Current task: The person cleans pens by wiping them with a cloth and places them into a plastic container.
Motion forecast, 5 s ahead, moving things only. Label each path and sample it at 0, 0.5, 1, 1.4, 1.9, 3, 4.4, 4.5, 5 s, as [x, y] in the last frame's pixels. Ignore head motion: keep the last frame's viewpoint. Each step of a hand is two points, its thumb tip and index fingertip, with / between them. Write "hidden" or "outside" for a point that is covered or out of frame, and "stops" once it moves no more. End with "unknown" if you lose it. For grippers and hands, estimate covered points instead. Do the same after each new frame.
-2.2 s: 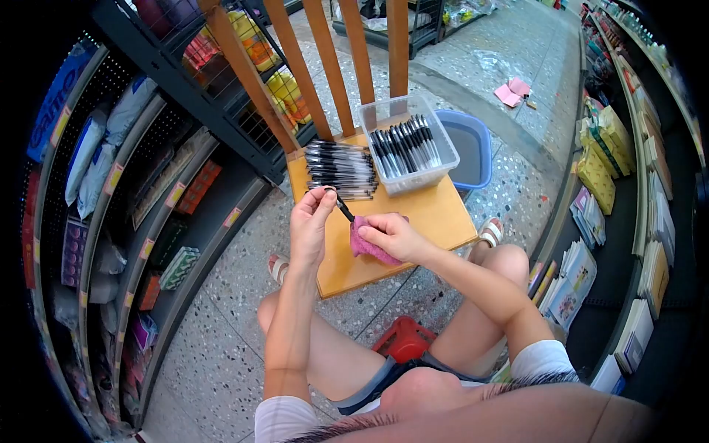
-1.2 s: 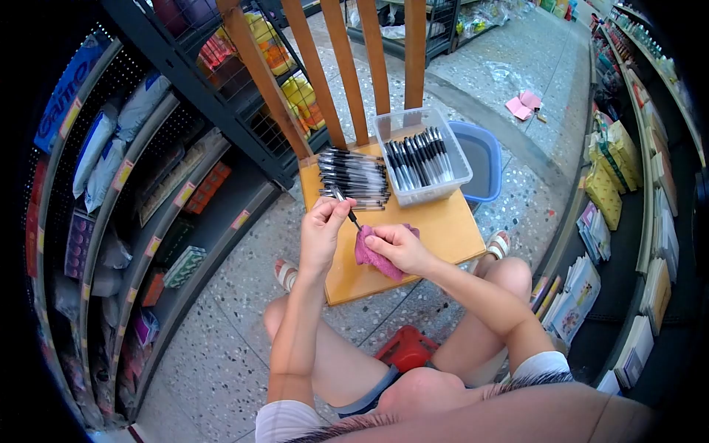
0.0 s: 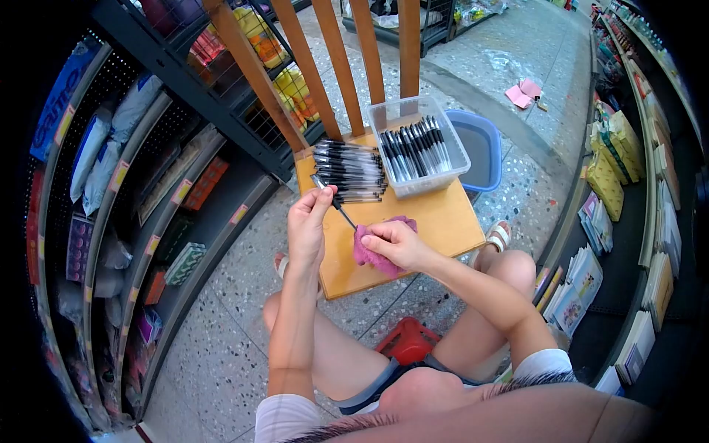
black and clear pen: [339, 207] [340, 211] [347, 204] [345, 202] [346, 202] [355, 203] [413, 128] [416, 125] [411, 141]
left hand: [326, 191]/[333, 189] [328, 191]/[333, 195] [339, 197]/[344, 188] [338, 194]/[341, 190] [335, 191]/[337, 187] [343, 189]/[351, 182] [404, 111]/[394, 96] [403, 105]/[398, 92] [399, 109]/[400, 107]
right hand: [364, 240]/[367, 253] [367, 243]/[378, 248] [373, 243]/[381, 255] [372, 245]/[383, 250] [378, 236]/[389, 240] [388, 251]/[390, 244] [439, 168]/[441, 159] [439, 163]/[440, 154] [436, 159]/[434, 160]

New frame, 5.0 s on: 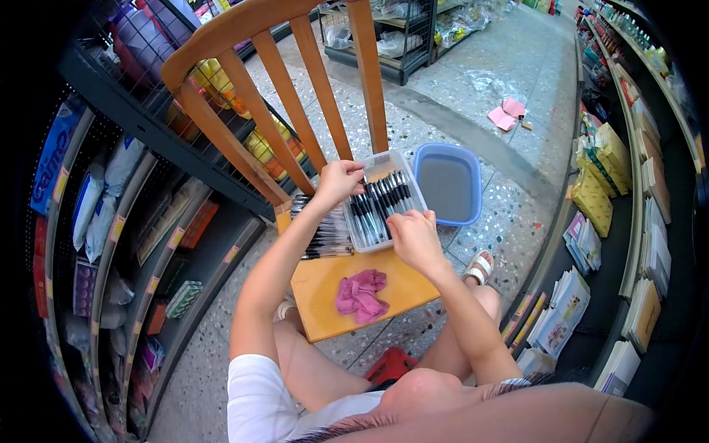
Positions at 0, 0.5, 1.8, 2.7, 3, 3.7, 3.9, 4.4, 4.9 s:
black and clear pen: hidden hidden [316, 259] [326, 309] [344, 313] [359, 305] [353, 308] stops
left hand: [362, 171]/[364, 167] [366, 180]/[366, 180] [301, 271]/[299, 261] [319, 292]/[320, 285] [345, 299]/[346, 288] [364, 303]/[362, 286] [359, 303]/[358, 286] [354, 300]/[353, 285] [354, 304]/[356, 292]
right hand: [395, 226]/[394, 226] [392, 227]/[390, 226] [336, 267]/[337, 264] [363, 292]/[364, 287] [369, 292]/[357, 285] [366, 279]/[363, 267] [357, 291]/[352, 278] [361, 276]/[356, 270] [359, 281]/[352, 277]

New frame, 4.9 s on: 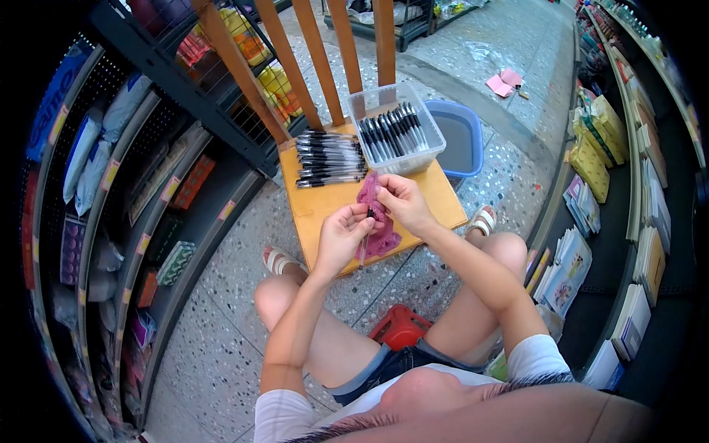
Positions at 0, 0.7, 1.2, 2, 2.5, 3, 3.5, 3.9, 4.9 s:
pink cloth: [377, 217] [375, 216] [379, 215] [372, 218] [375, 216] [374, 221] [373, 221] [368, 230] [366, 237]
black and clear pen: [367, 224] [363, 228] [369, 220] [366, 208] [370, 202] [369, 198] [367, 196] [365, 218] [346, 211]
left hand: [370, 219]/[372, 209] [364, 215]/[373, 204] [371, 226]/[371, 223] [371, 223]/[369, 221] [375, 220]/[369, 217] [368, 219]/[362, 216] [366, 218]/[363, 214] [339, 199]/[342, 194] [322, 189]/[327, 182]
right hand: [376, 191]/[368, 188] [372, 201]/[366, 187] [386, 183]/[377, 183] [369, 196]/[360, 195] [374, 189]/[366, 188] [369, 198]/[363, 197] [368, 198]/[361, 195] [365, 211]/[355, 216] [359, 222]/[350, 229]

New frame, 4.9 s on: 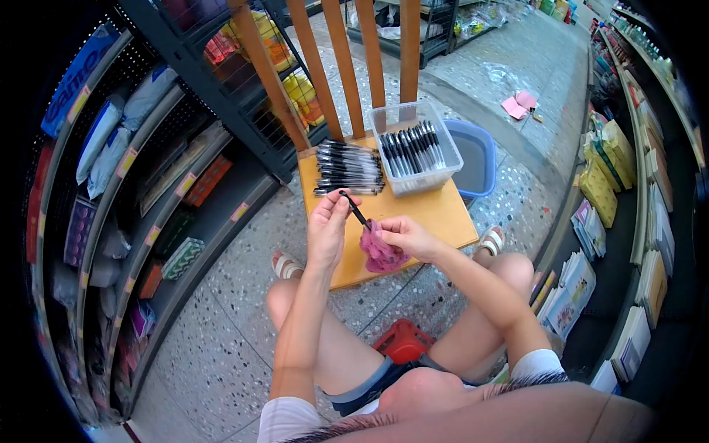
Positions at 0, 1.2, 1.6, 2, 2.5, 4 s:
black and clear pen: [364, 221] [348, 221] [348, 219] [345, 218] [350, 211] [342, 218]
left hand: [344, 198]/[349, 191] [321, 196]/[323, 190] [318, 193]/[322, 186] [315, 194]/[319, 186] [317, 194]/[317, 186] [312, 192]/[317, 185]
right hand: [377, 233]/[367, 239] [367, 243]/[365, 252] [372, 249]/[371, 258] [374, 253]/[373, 255] [381, 233]/[388, 236] [384, 259]/[378, 251]

